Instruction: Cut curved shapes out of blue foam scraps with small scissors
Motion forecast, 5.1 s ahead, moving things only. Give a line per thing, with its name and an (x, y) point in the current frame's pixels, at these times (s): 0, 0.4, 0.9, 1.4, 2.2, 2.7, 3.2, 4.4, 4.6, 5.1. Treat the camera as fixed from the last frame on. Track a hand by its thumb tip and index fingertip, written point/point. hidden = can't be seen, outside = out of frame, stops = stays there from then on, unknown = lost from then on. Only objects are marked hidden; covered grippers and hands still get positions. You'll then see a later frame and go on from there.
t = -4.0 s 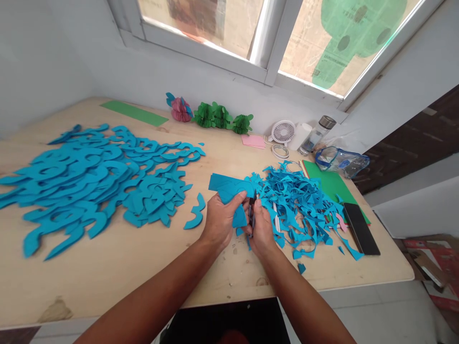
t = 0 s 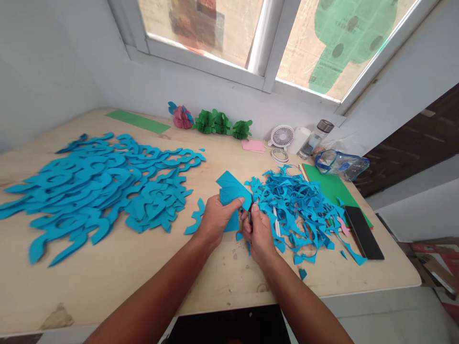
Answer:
blue foam piece with curved cuts: (236, 190) (239, 188) (240, 188) (241, 188) (243, 189) (244, 191) (245, 191) stops

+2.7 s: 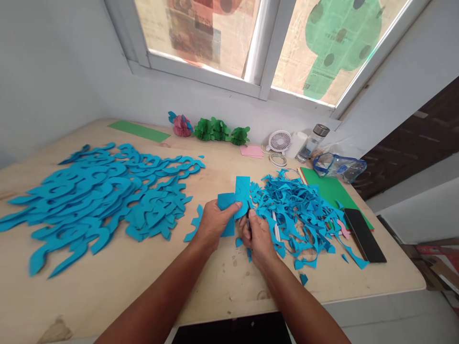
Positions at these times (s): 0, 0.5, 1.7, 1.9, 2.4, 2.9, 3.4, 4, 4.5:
left hand: (243, 204)/(239, 207) (242, 203)/(238, 206) (242, 204)/(235, 207) (242, 204)/(236, 207) (243, 204)/(236, 208) (240, 202)/(235, 204) (244, 206)/(236, 212) (248, 208)/(242, 218) (248, 208)/(242, 221)
right hand: (251, 209)/(241, 226) (250, 210)/(240, 228) (247, 211)/(240, 228) (248, 211)/(240, 229) (248, 211)/(240, 228) (245, 213)/(241, 233) (252, 211)/(251, 235) (255, 210)/(246, 229) (254, 209)/(244, 227)

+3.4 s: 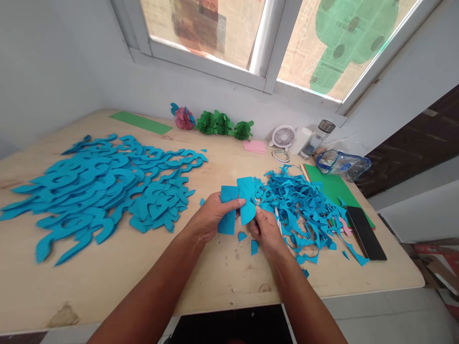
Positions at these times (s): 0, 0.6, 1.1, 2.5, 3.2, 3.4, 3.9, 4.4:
left hand: (248, 201)/(240, 206) (252, 203)/(246, 212) (252, 203)/(246, 216) (253, 201)/(244, 213) (252, 203)/(246, 213) (251, 202)/(245, 209) (247, 196)/(244, 198) (248, 199)/(245, 204)
right hand: (256, 206)/(254, 230) (258, 205)/(249, 224) (258, 205)/(247, 221) (253, 206)/(247, 223) (257, 206)/(247, 221) (252, 207)/(247, 221) (254, 206)/(253, 230) (256, 205)/(252, 228)

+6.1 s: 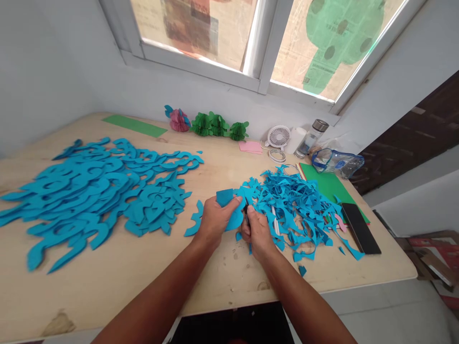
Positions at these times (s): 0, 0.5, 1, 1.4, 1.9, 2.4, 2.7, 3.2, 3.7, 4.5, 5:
small black scissors: (247, 212) (247, 212) (246, 212) (247, 213) (248, 212) (248, 211) (248, 211) (247, 210) (247, 210) (251, 208) (265, 203)
blue foam piece with curved cuts: (240, 206) (240, 207) (238, 209) (239, 210) (240, 212) (241, 214) (240, 214) (236, 217) (235, 217) (238, 212) (247, 205)
right hand: (250, 206)/(248, 231) (250, 205)/(248, 231) (249, 205)/(249, 231) (249, 205)/(249, 231) (249, 205)/(250, 229) (250, 205)/(251, 227) (250, 205)/(252, 230) (250, 205)/(250, 229) (249, 205)/(248, 228) (243, 212)/(246, 220) (253, 205)/(258, 212)

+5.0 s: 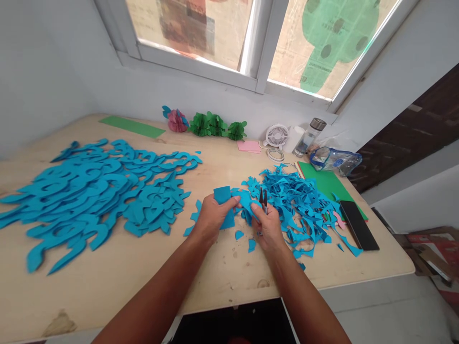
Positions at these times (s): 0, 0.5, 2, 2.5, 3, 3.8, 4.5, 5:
small black scissors: (263, 202) (261, 202) (254, 211) (247, 218) (247, 216) stops
blue foam piece with curved cuts: (246, 204) (247, 198) (241, 197) stops
rectangular blue foam strip: (224, 206) (223, 206) (213, 191) stops
right hand: (251, 204)/(257, 211) (253, 202)/(253, 212) (258, 201)/(243, 211) (245, 207)/(238, 218) stops

